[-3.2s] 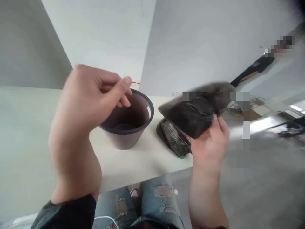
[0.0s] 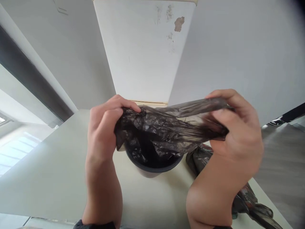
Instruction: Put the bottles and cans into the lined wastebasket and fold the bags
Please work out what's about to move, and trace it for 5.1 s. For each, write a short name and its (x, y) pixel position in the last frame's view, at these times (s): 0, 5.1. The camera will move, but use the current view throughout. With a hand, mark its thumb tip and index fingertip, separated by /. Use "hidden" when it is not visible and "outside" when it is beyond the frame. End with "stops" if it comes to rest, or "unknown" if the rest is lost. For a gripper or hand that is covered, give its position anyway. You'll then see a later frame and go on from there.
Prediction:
empty black bin liner: (164, 130) outside
left hand: (131, 105)/(140, 115) outside

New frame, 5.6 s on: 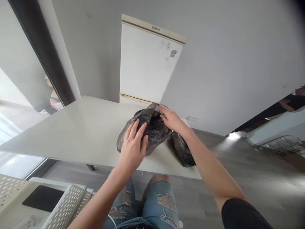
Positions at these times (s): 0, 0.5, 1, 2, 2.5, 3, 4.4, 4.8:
empty black bin liner: (145, 129) (151, 126) (150, 129) (152, 133) (152, 135) (151, 135) hidden (150, 127)
left hand: (147, 137)/(146, 123) (143, 137)/(136, 125) (140, 143)/(133, 132) (133, 123)/(141, 127) (130, 127)/(137, 126) (143, 148)/(134, 128) unknown
right hand: (161, 115)/(156, 109) (165, 112)/(158, 118) (170, 134)/(164, 133) (176, 130)/(172, 122) (163, 132)/(154, 128) (157, 135)/(151, 133) (143, 127)/(144, 127) (160, 132)/(159, 132)

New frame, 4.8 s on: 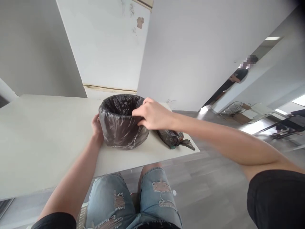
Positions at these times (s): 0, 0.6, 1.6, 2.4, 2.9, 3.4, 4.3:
brown plastic wastebasket: (124, 122) (155, 102) (161, 101) stops
empty black bin liner: (124, 121) (154, 97) (163, 98) stops
black bag of bottles and cans: (173, 137) (173, 137) (141, 125) (134, 110) (134, 110) (130, 110) (133, 109)
right hand: (139, 124)/(138, 124) (163, 99)/(163, 96) (149, 127)/(152, 130) (133, 121)/(133, 119) (132, 123)/(131, 119) (132, 120)/(133, 119) (138, 117)/(138, 117)

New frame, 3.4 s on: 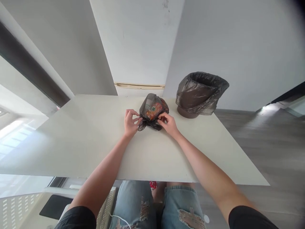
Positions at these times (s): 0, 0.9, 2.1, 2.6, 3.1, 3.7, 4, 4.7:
left hand: (143, 118)/(139, 117) (134, 113)/(128, 115) (140, 114)/(136, 113) (138, 112)/(136, 113) (129, 109)/(129, 113) (130, 110)/(131, 112) (123, 108)/(130, 108) (128, 110)/(128, 109)
right hand: (157, 121)/(158, 120) (164, 117)/(164, 117) (159, 118)/(160, 119) (155, 125)/(157, 126) (177, 109)/(174, 112) (177, 114)/(180, 109) (168, 120)/(166, 116) (166, 118)/(166, 110)

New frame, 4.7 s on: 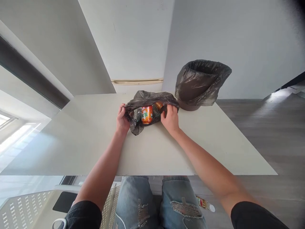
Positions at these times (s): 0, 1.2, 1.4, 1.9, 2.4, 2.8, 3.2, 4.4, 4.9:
black bag of bottles and cans: (149, 109) (150, 109) (150, 110) (151, 113) (145, 116) stops
clear water bottle with teal cap: hidden (159, 113) (161, 111) (167, 110) (166, 113) (136, 102) (136, 106) (112, 95) (86, 101)
left hand: (125, 107)/(125, 106) (126, 107)/(126, 107) (127, 107)/(126, 107) (128, 107)/(127, 107) (127, 108)/(128, 106) (122, 107)/(129, 102) (122, 106)/(126, 100) (115, 108)/(117, 102) (103, 109)/(92, 107)
right hand: (165, 112)/(164, 104) (159, 115)/(161, 116) (160, 112)/(163, 115) (180, 103)/(177, 108) (186, 98)/(181, 108) (155, 114)/(157, 116) (157, 112)/(157, 113) (152, 125)/(157, 130) (152, 126)/(152, 126)

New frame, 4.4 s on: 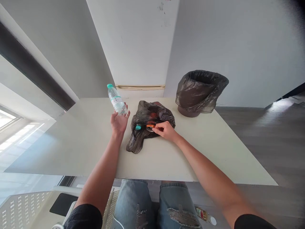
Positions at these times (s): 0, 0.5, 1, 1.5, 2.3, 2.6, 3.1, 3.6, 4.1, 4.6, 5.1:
clear water bottle with teal cap: (117, 101) (93, 104) (94, 106) (95, 105) (95, 105) (94, 106) (93, 106) stops
orange soda can: (151, 127) (151, 127) (151, 127) (147, 125) (147, 125) (148, 124) (149, 124) (151, 123) (154, 121) (153, 123) (139, 133)
left hand: (119, 112)/(121, 106) (107, 112)/(97, 110) (106, 115)/(93, 111) (107, 115)/(94, 110) (105, 112)/(90, 106) (106, 114)/(91, 109) (104, 114)/(89, 110) (103, 110)/(94, 105) (141, 124)/(144, 120) (140, 125)/(143, 123) (132, 131)/(148, 131)
right hand: (153, 129)/(157, 135) (153, 131)/(153, 130) (154, 128)/(147, 129) (156, 127)/(145, 123) (149, 129)/(150, 121) (149, 129)/(150, 119) (152, 125)/(151, 121) (155, 121)/(152, 118) (158, 119)/(156, 121) (163, 117)/(164, 117) (151, 123)/(151, 126)

